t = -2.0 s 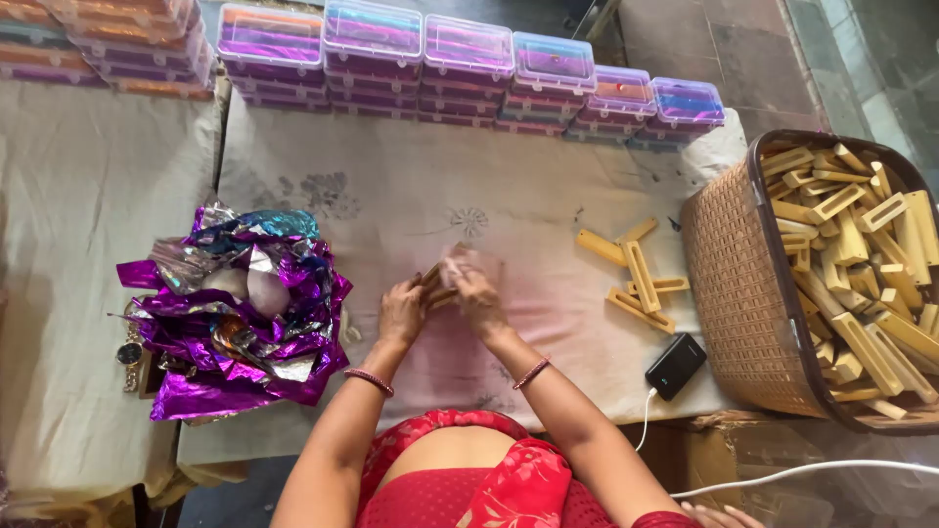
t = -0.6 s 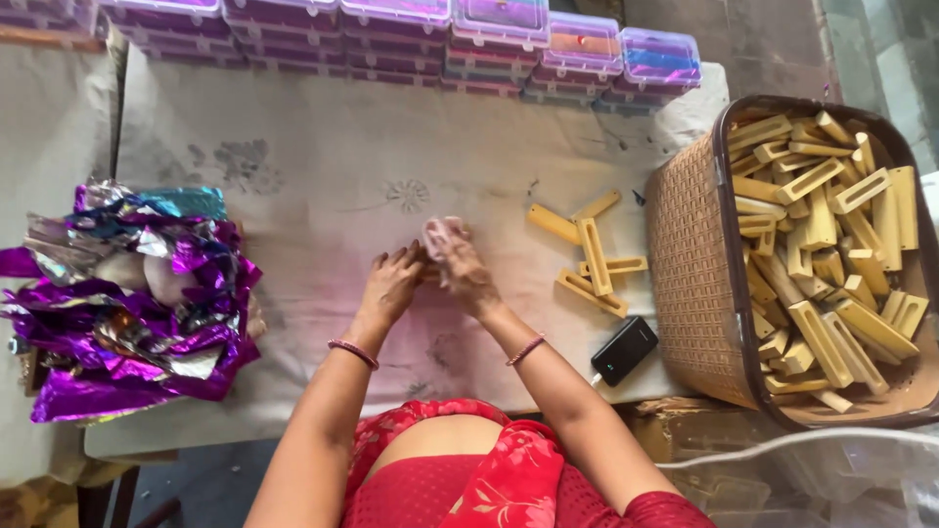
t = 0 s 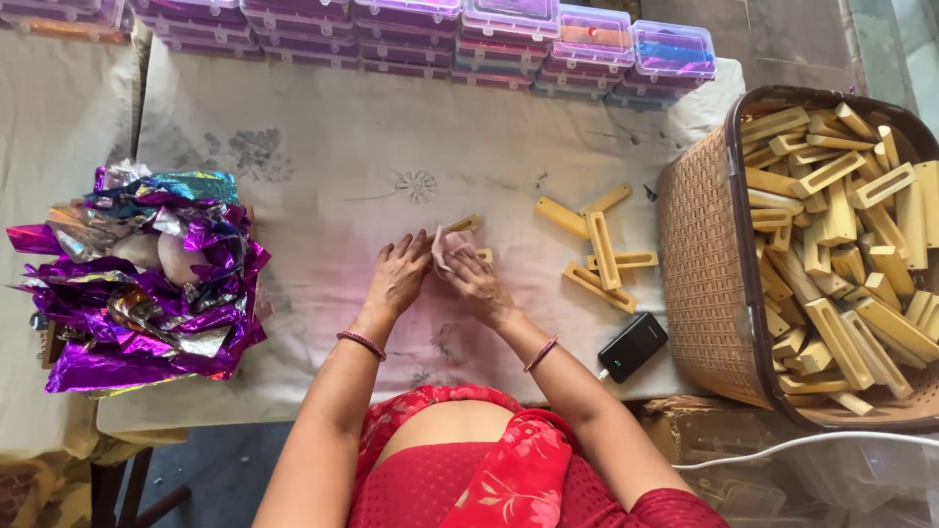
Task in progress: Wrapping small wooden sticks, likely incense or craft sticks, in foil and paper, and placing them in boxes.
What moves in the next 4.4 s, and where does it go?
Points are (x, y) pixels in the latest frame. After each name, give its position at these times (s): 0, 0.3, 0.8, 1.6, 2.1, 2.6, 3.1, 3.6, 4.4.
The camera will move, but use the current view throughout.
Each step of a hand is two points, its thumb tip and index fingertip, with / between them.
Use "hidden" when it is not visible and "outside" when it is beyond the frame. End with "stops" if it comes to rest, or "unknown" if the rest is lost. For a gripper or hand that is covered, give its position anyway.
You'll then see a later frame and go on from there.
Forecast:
pair of slotted wooden sticks: (458, 241) (457, 250) (452, 255) (454, 248) (463, 243) (448, 248) (457, 245) (450, 257) (411, 225)
pink cloth: (450, 248) (499, 238) (465, 218) (474, 245) (496, 241) (450, 227) (473, 225) (467, 198) (427, 244)
left hand: (426, 268)/(430, 252) (427, 268)/(432, 250) (436, 265)/(442, 240) (441, 270)/(442, 250) (435, 258)/(447, 242) (437, 261)/(441, 246) (444, 262)/(445, 240) (452, 253)/(461, 237) (405, 218)/(401, 197)
right hand: (461, 273)/(444, 252) (504, 254)/(481, 237) (468, 248)/(449, 226) (481, 268)/(474, 251) (489, 254)/(482, 239) (459, 256)/(453, 225) (473, 254)/(468, 228) (457, 217)/(464, 197) (426, 261)/(424, 241)

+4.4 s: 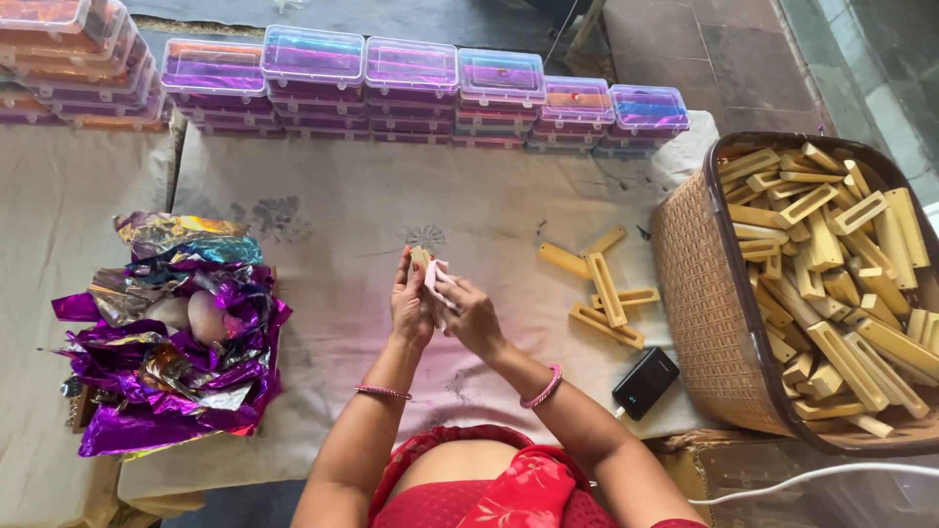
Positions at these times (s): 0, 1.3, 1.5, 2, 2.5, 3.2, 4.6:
pair of slotted wooden sticks: (421, 271) (453, 268) (424, 262) (431, 264) (456, 281) (431, 286) (450, 283)
pink cloth: (437, 286) (458, 243) (432, 244) (464, 259) (457, 255) (466, 301) (454, 271)
left hand: (415, 265)/(411, 246) (451, 270)/(447, 246) (428, 261)/(415, 241) (404, 259)/(391, 243) (449, 281)/(465, 279) (412, 259)/(397, 253) (449, 272)/(452, 254)
right hand: (437, 302)/(434, 284) (456, 251)/(473, 215) (448, 258)/(432, 246) (471, 263)/(461, 257) (454, 294)/(461, 259) (456, 286)/(455, 284) (452, 263)/(463, 238)

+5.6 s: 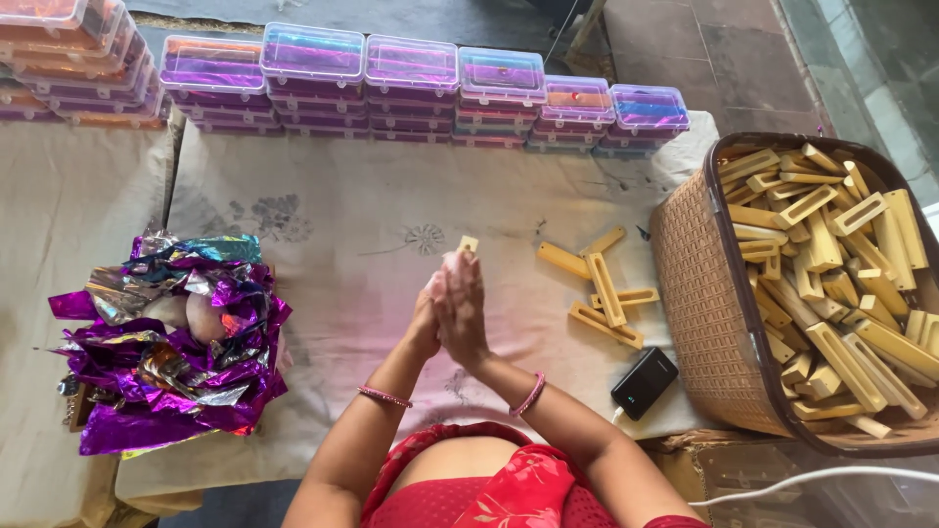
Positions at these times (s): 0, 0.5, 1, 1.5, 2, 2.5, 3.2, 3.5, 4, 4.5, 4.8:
pair of slotted wooden sticks: (462, 264) (464, 298) (458, 315) (448, 310) (438, 306) (447, 299) (450, 305) stops
pink cloth: (450, 273) (500, 237) (479, 269) (462, 264) (464, 281) (488, 268) (469, 276) (438, 289) (476, 284) (483, 278) (454, 285)
left hand: (438, 275)/(461, 268) (454, 290)/(468, 287) (458, 295)/(469, 292) (448, 298)/(450, 291) (427, 321)/(425, 296) (426, 321)/(421, 293) (437, 318)/(430, 297) (435, 327)/(439, 311) (443, 327)/(440, 300) (440, 326)/(437, 313) (437, 324)/(435, 315)
right hand: (443, 299)/(454, 265) (491, 242)/(492, 225) (462, 286)/(465, 265) (456, 273)/(453, 254) (461, 292)/(453, 269) (498, 287)/(477, 278) (493, 292)/(467, 270) (458, 313)/(437, 295) (487, 310)/(472, 286) (511, 297)/(476, 273) (443, 334)/(439, 300)

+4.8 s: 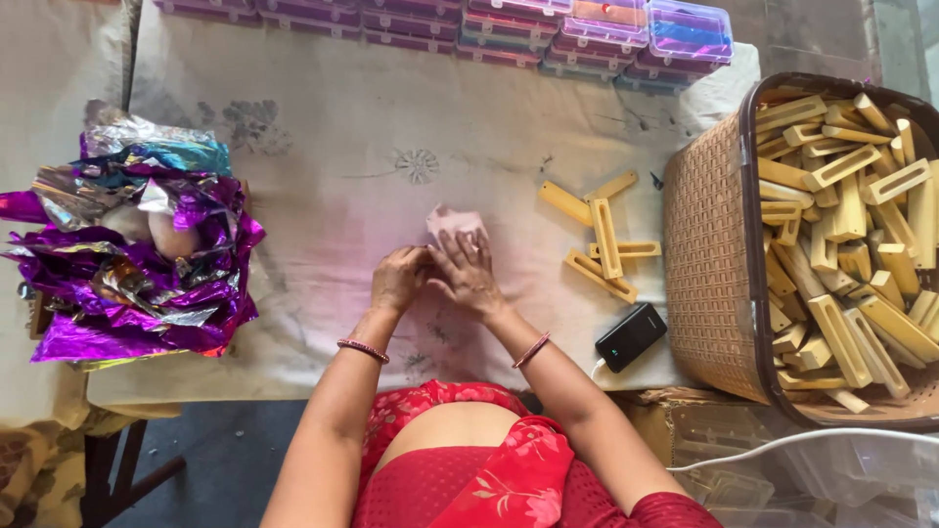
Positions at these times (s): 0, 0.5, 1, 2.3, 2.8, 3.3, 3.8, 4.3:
pink cloth: (453, 226) (464, 224) (486, 221) (476, 218) (478, 232) (466, 231) (447, 233) (437, 237)
right hand: (436, 276)/(435, 241) (466, 241)/(460, 215) (482, 251)/(478, 238) (471, 246)/(468, 231) (481, 252)/(481, 250) (459, 260)/(454, 241) (451, 265)/(435, 243) (437, 266)/(428, 244)

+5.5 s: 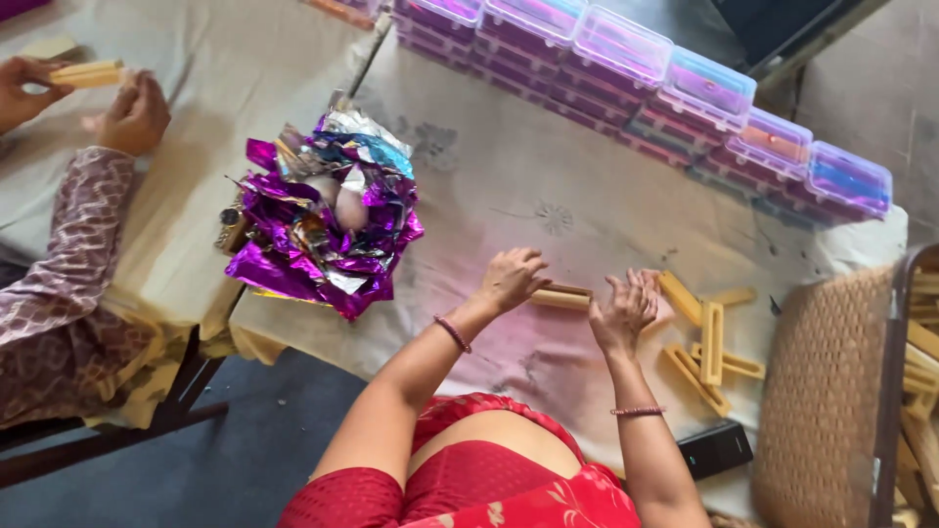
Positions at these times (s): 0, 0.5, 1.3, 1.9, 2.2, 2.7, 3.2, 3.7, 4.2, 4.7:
pinkish oval stone: (351, 207) (351, 207) (351, 207) (344, 203) (345, 204) (343, 200) (344, 191) (461, 304) (460, 267) (458, 224)
purple and silver foil sheet: hidden hidden hidden hidden hidden (380, 201) (393, 203) (398, 218) (398, 209) (391, 219)
left hand: (544, 282)/(540, 269) (346, 215)/(350, 205) (359, 233)/(358, 222) (352, 215)/(334, 194) (357, 213)/(324, 190) (356, 212)/(322, 182) (362, 203)/(314, 171) (463, 323)/(453, 302) (473, 251)/(458, 231) (363, 226)/(367, 221)
right hand: (594, 301)/(610, 278) (536, 262)/(538, 250) (393, 246)/(382, 217) (396, 255)/(383, 221) (388, 250)/(388, 211) (402, 238)/(400, 209) (411, 235)/(411, 212) (441, 187)/(411, 215) (435, 198)/(425, 197) (408, 235)/(403, 218)

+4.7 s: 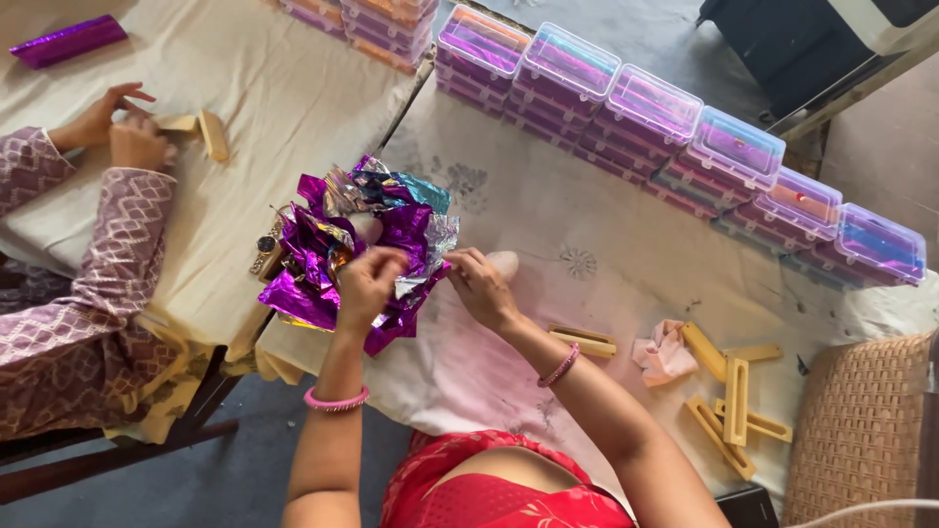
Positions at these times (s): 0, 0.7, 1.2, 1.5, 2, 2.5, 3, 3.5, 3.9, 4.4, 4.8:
pinkish oval stone: (499, 267) (499, 267) (499, 267) (499, 267) (508, 273) (466, 245) stops
purple and silver foil sheet: (431, 257) (419, 236) (414, 231) (513, 297) (585, 371) (605, 372) (616, 315) (513, 319) (518, 309) (462, 102) (417, 135)
left hand: (405, 263)/(408, 258) (366, 249)/(376, 232) (377, 246)/(371, 231) (464, 272)/(472, 259) (511, 287)/(519, 269) (466, 258)/(473, 240) (544, 292)/(564, 289) (497, 327)/(507, 303) (500, 314)/(502, 299) (487, 260)/(487, 238) (457, 159)/(427, 101)
right hand: (447, 274)/(443, 257) (406, 264)/(415, 256) (460, 247)/(447, 240) (561, 312)/(557, 309) (613, 384)/(612, 375) (632, 389)/(631, 376) (602, 354)/(587, 340) (580, 369)/(586, 342) (523, 364)/(524, 341) (525, 354)/(526, 332) (539, 369)/(549, 338)

